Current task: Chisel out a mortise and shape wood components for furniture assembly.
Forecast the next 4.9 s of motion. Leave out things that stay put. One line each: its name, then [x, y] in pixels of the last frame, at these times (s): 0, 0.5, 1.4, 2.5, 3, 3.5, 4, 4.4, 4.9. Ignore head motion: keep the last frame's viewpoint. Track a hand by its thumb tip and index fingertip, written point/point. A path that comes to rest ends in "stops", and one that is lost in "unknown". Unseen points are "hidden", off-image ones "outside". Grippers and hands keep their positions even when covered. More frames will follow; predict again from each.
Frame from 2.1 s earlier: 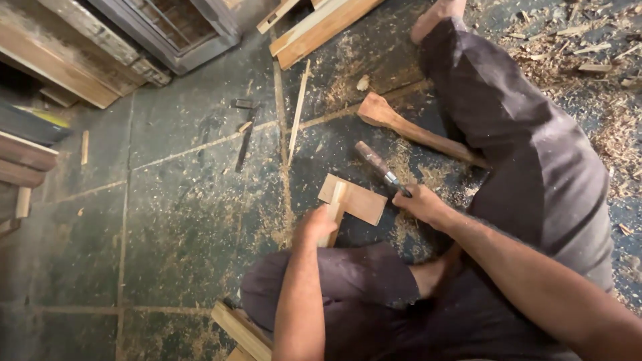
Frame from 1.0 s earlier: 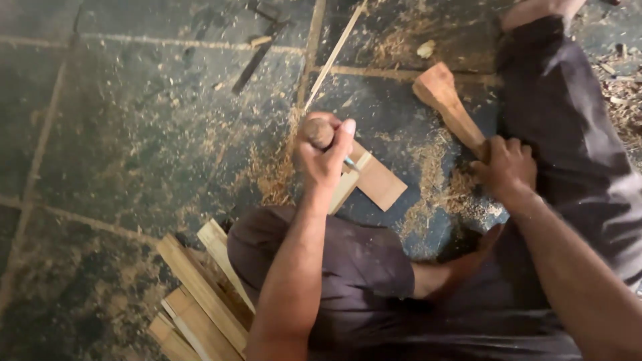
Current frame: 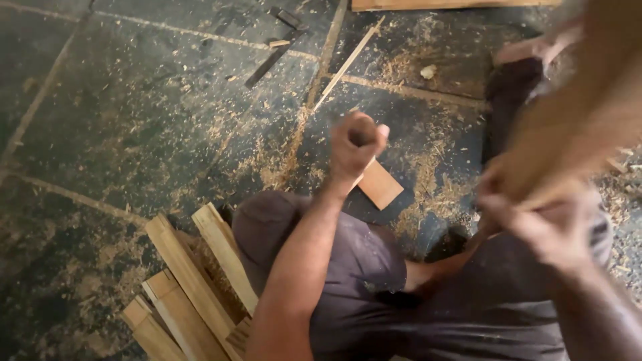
wood-handled chisel: [360, 135] [369, 148] [405, 115] [388, 122] [399, 120] [402, 121] [388, 121] [387, 135] [361, 145]
wooden mallet: [562, 130] [458, 120] [454, 99] [499, 144] [551, 112] [498, 109] [439, 124] [474, 137] [578, 107]
left hand: [383, 129]/[370, 137] [390, 143]/[379, 145] [422, 121]/[414, 118] [411, 119]/[395, 121] [416, 124]/[404, 119] [417, 124]/[409, 117] [403, 123]/[397, 114] [401, 130]/[389, 131] [384, 139]/[371, 141]
right hand: [498, 205]/[501, 200] [464, 190]/[493, 142] [475, 166]/[498, 111] [478, 189]/[490, 178] [499, 143]/[502, 151] [472, 143]/[495, 109] [467, 173]/[480, 118] [476, 189]/[497, 134] [505, 127]/[505, 124]

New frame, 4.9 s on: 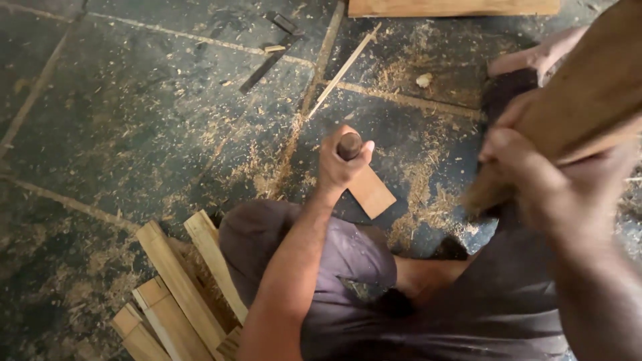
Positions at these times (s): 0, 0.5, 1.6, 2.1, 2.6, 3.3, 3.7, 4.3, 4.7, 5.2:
wood-handled chisel: [348, 149] [351, 150] [368, 134] [369, 137] [342, 139] [351, 144] [344, 149] [334, 145] [339, 145] [344, 144]
wooden mallet: [562, 115] [559, 112] [484, 107] [437, 108] [447, 121] [524, 97] [532, 111] [529, 113] [372, 160] [478, 106]
left hand: [371, 144]/[358, 146] [371, 145]/[356, 147] [389, 131]/[374, 134] [389, 134]/[376, 130] [362, 133]/[353, 133] [372, 141]/[360, 144] [365, 142]/[351, 142] [353, 140]/[343, 146] [357, 147]/[346, 142] [364, 135]/[352, 138]
right hand: [489, 136]/[490, 132] [500, 120]/[507, 94] [479, 148]/[483, 138] [451, 142]/[467, 103] [461, 189]/[484, 133] [478, 163]/[501, 138] [433, 169]/[438, 140] [470, 156]/[509, 107] [420, 184]/[414, 142] [456, 174]/[481, 123]

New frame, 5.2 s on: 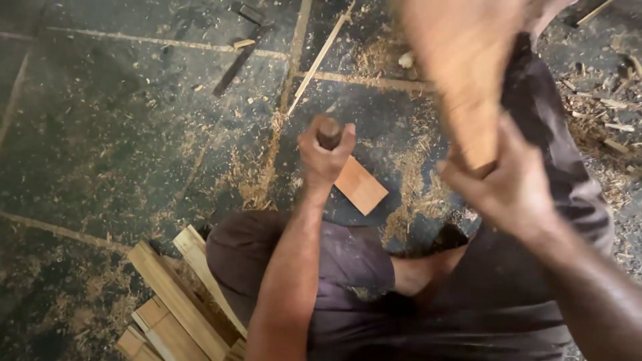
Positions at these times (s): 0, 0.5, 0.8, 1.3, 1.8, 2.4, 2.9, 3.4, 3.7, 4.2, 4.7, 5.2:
wood-handled chisel: [328, 136] [319, 141] [319, 139] [312, 136] [340, 114] [373, 82] [375, 83] [382, 88] [383, 89] [361, 99] [315, 139] [319, 146]
wooden mallet: [469, 85] [367, 120] [476, 86] [418, 156] [441, 172] [495, 90] [442, 62] [425, 65] [443, 63] [414, 82] [435, 92] [450, 103]
left hand: [348, 124]/[336, 128] [346, 134]/[339, 126] [340, 130]/[326, 138] [330, 120]/[322, 128] [361, 88]/[345, 93] [394, 80]/[377, 78] [392, 83]/[377, 81] [394, 88]/[381, 85] [396, 87]/[382, 84] [383, 96]/[371, 87] [341, 133]/[327, 136] [345, 137]/[331, 138]
right hand: [449, 164]/[475, 105] [419, 175]/[414, 113] [425, 153]/[465, 101] [428, 206]/[447, 160] [442, 215]/[456, 171] [472, 124]/[497, 100] [452, 107]/[459, 74] [448, 104]/[468, 53] [451, 106]/[473, 58] [440, 137]/[443, 84] [437, 195]/[468, 119] [430, 193]/[447, 145]

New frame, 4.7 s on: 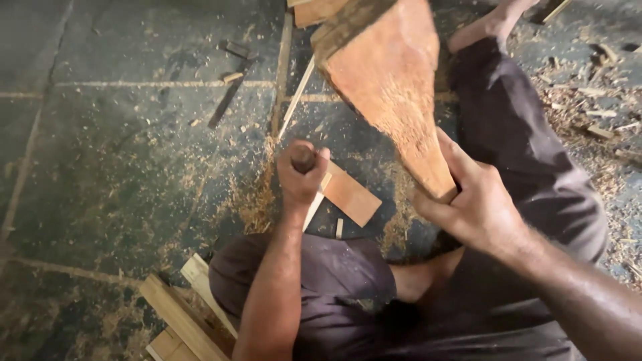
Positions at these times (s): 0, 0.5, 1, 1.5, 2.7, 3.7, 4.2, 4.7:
wood-handled chisel: [303, 160] [307, 166] [319, 176] [292, 176] [383, 192] stops
wooden mallet: [401, 105] [417, 113] [375, 150] [449, 192] [456, 207] stops
short wooden rail with tenons: [314, 206] [314, 206] [314, 206] [314, 206] [347, 128] [411, 169] [402, 189] [396, 206]
left hand: [325, 152]/[313, 156] [328, 155]/[315, 158] [341, 160]/[328, 156] [304, 159]/[299, 164] [338, 145]/[316, 114] [323, 14]/[306, 2] [315, 10]/[315, 10] [319, 13]/outside
right hand: [415, 201]/[434, 126] [409, 199]/[419, 152] [399, 198]/[428, 143] [453, 206]/[457, 176] [382, 211]/[387, 188] [412, 238]/[411, 232] unknown

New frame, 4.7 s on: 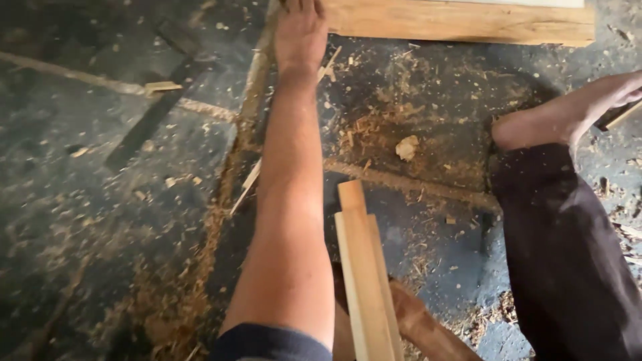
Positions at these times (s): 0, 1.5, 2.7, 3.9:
short wooden rail with tenons: [367, 281] [363, 303] [420, 275] [410, 271]
left hand: [318, 32]/[311, 5] outside outside [235, 341]/[192, 289]
right hand: [434, 308]/[428, 299] [495, 336]/[482, 306] [538, 257]/[506, 227] [442, 263]/[512, 159]

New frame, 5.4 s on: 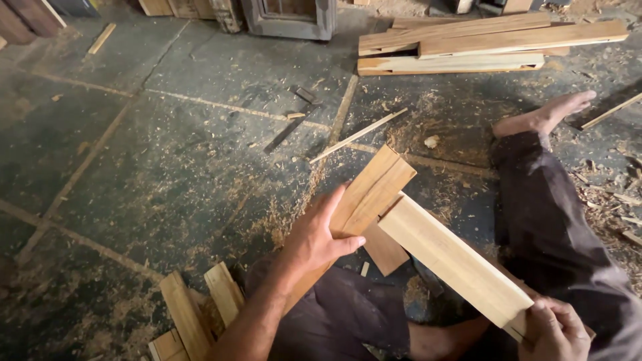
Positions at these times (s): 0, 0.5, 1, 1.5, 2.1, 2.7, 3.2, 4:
short wooden rail with tenons: [456, 263] [445, 281] [433, 280] [523, 255] [465, 171] stops
long wooden stile with mortises: [336, 236] [327, 228] [310, 221] [298, 202] [287, 241] [309, 244] [325, 237] [313, 269]
small flat wooden block: [383, 249] [383, 249] [383, 249] [383, 249] [383, 249] [383, 232] [401, 241] [387, 240]
left hand: [361, 242]/[340, 183] [348, 238]/[321, 187] [353, 215]/[338, 162] [320, 193]/[314, 155] [350, 223]/[353, 214] [378, 236]/[374, 219] [372, 229]/[373, 213] [350, 259]/[349, 250]
right hand: [539, 308]/[539, 305] [525, 334]/[515, 303] [519, 347]/[514, 325] [589, 303]/[585, 281] [423, 245]/[422, 230] [383, 273]/[398, 246] [394, 279]/[410, 252] [410, 285]/[422, 261]

